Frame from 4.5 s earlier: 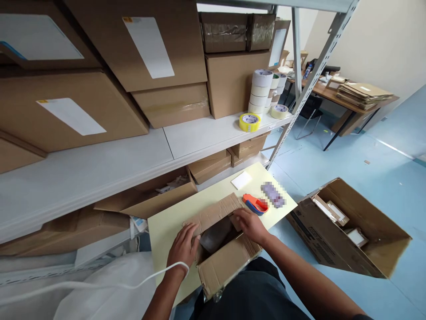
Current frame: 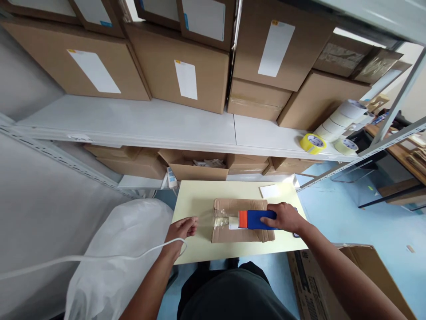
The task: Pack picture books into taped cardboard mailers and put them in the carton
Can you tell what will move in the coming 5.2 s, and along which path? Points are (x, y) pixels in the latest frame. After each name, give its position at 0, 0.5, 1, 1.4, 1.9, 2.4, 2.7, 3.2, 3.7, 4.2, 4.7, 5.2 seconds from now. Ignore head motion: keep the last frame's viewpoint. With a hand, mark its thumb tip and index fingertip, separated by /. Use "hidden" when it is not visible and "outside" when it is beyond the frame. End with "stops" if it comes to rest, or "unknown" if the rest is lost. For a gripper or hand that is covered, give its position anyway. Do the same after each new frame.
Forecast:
small cardboard mailer box with white label: (242, 220) (242, 220) (242, 220) (245, 220) (256, 220) (264, 220) (269, 217) (274, 214) (280, 215) (278, 213) (277, 213) (283, 213)
orange and blue tape dispenser: (256, 220) (263, 216) (262, 218) (262, 219) (262, 219) (263, 218) (270, 217) (278, 215) (282, 215) (284, 216) (301, 216) (301, 217)
left hand: (197, 217)/(197, 219) (203, 215)/(204, 217) (211, 217)/(212, 220) (211, 217)/(214, 220) (219, 223)/(217, 209) (232, 232)/(230, 210) (233, 232)/(230, 208) (234, 232)/(231, 208) (239, 235)/(235, 206) (250, 238)/(255, 205) stops
right hand: (262, 218)/(269, 218) (268, 214)/(278, 217) (266, 216)/(276, 218) (267, 217)/(275, 219) (265, 218)/(273, 218) (265, 218)/(272, 215) (273, 218)/(279, 216) (283, 215)/(290, 215) (285, 216)/(291, 215) (288, 218)/(294, 217) (305, 218)/(309, 219) (305, 218)/(309, 218)

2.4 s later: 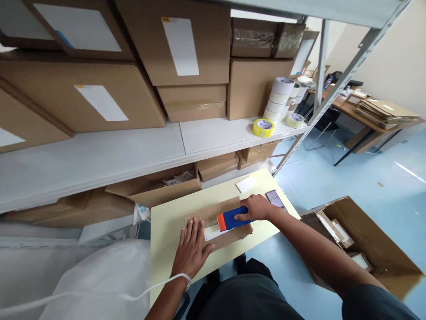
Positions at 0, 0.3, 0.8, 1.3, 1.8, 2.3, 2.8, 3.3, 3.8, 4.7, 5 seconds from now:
small cardboard mailer box with white label: (218, 228) (223, 222) (225, 219) (230, 217) (233, 214) (233, 214) (237, 212) (237, 213) (236, 215) (235, 219) (232, 223)
orange and blue tape dispenser: (232, 219) (238, 215) (247, 211) (251, 208) (253, 209) (269, 203) (269, 203) (267, 203) (261, 205) (256, 212) (256, 207)
left hand: (211, 244)/(203, 222) (212, 243)/(203, 220) (213, 243)/(202, 220) (218, 243)/(206, 216) (232, 240)/(228, 207) (232, 241)/(227, 210) (233, 241)/(229, 208) (243, 229)/(241, 204) unknown
right hand: (235, 218)/(243, 211) (243, 214)/(250, 209) (252, 207)/(260, 205) (257, 207)/(263, 204) (260, 208)/(266, 205) (274, 202)/(279, 200) (275, 201)/(279, 199) (273, 202)/(277, 200) (263, 205)/(270, 200) (257, 215)/(262, 217) (259, 213)/(258, 213)

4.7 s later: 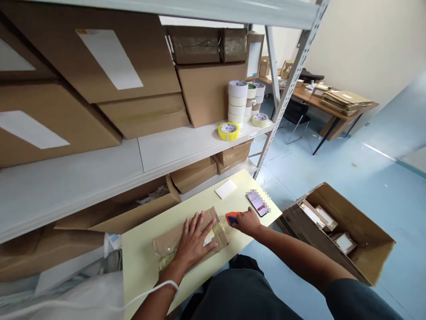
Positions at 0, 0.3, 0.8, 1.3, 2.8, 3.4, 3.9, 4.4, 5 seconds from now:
small cardboard mailer box with white label: (191, 240) (189, 247) (188, 249) (183, 252) (176, 280) (172, 278) (172, 260) (173, 245) (182, 232)
left hand: (215, 244)/(214, 221) (213, 246)/(211, 222) (217, 258)/(213, 231) (210, 252)/(209, 230) (132, 276)/(143, 261) (129, 279)/(142, 269) (133, 288)/(139, 291) (156, 286)/(168, 285) (210, 225)/(210, 220)
right hand: (235, 223)/(241, 223) (239, 219)/(239, 219) (223, 229)/(220, 217) (212, 244)/(213, 224) (195, 252)/(203, 227) (187, 240)/(192, 220) (220, 242)/(218, 235) (240, 222)/(237, 219) (242, 228)/(238, 226)

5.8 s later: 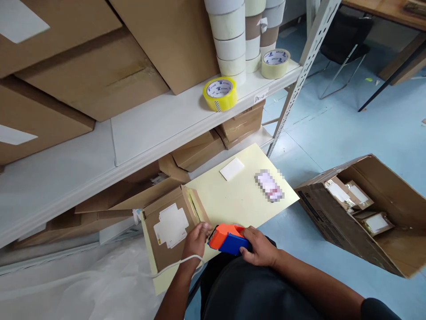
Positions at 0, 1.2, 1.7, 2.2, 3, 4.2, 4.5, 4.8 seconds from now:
small cardboard mailer box with white label: (174, 228) hidden hidden hidden (175, 241) (184, 220) stops
orange and blue tape dispenser: (228, 239) (207, 213) (208, 215) (211, 217) (225, 241) (237, 241) (238, 233) (237, 226)
right hand: (242, 251)/(236, 238) (212, 210)/(214, 216) (213, 209)/(214, 215) (215, 209)/(215, 216) (228, 226)/(223, 234) (239, 227)/(233, 236) (241, 221)/(236, 227) (240, 214)/(235, 221)

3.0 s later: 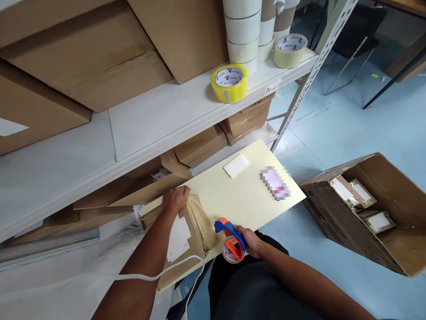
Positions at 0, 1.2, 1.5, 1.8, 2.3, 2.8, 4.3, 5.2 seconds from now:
small cardboard mailer box with white label: (178, 238) (189, 218) (190, 216) (190, 217) (188, 221) (186, 221) (179, 224) (178, 213)
orange and blue tape dispenser: (231, 239) (243, 239) (244, 231) (243, 224) (244, 235) (248, 249) (240, 245) (240, 248)
left hand: (187, 187)/(189, 188) (222, 224)/(221, 219) (220, 220)/(220, 212) (208, 175)/(201, 173) (202, 180)/(198, 178) (203, 177)/(200, 177) (214, 238)/(217, 223) (199, 182)/(196, 186)
right hand: (233, 224)/(228, 232) (244, 225)/(238, 234) (247, 219)/(241, 225) (246, 212)/(241, 219) (246, 221)/(242, 228) (247, 233)/(245, 244) (241, 230)/(236, 234) (241, 233)/(237, 242)

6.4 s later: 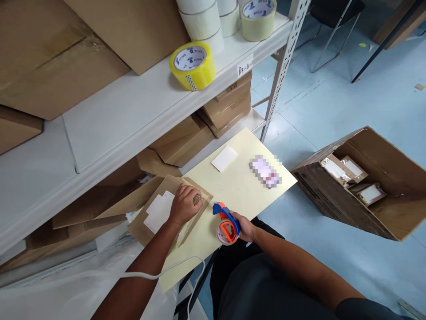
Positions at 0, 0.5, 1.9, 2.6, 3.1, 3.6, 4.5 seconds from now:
small cardboard mailer box with white label: (166, 213) (177, 216) (172, 219) (167, 226) (171, 218) (173, 221) (181, 215)
orange and blue tape dispenser: (227, 222) (228, 221) (225, 214) (236, 240) (229, 223) (231, 231) (246, 238)
left hand: (200, 197)/(201, 197) (189, 178)/(189, 175) (200, 189)/(203, 189) (204, 229)/(207, 208) (205, 200)/(206, 201) (205, 194)/(206, 196) (175, 177)/(179, 174)
right hand: (231, 210)/(224, 218) (231, 209)/(225, 216) (232, 205)/(226, 210) (238, 226)/(232, 233) (233, 211)/(228, 217) (234, 217)/(230, 224) (247, 224)/(245, 233)

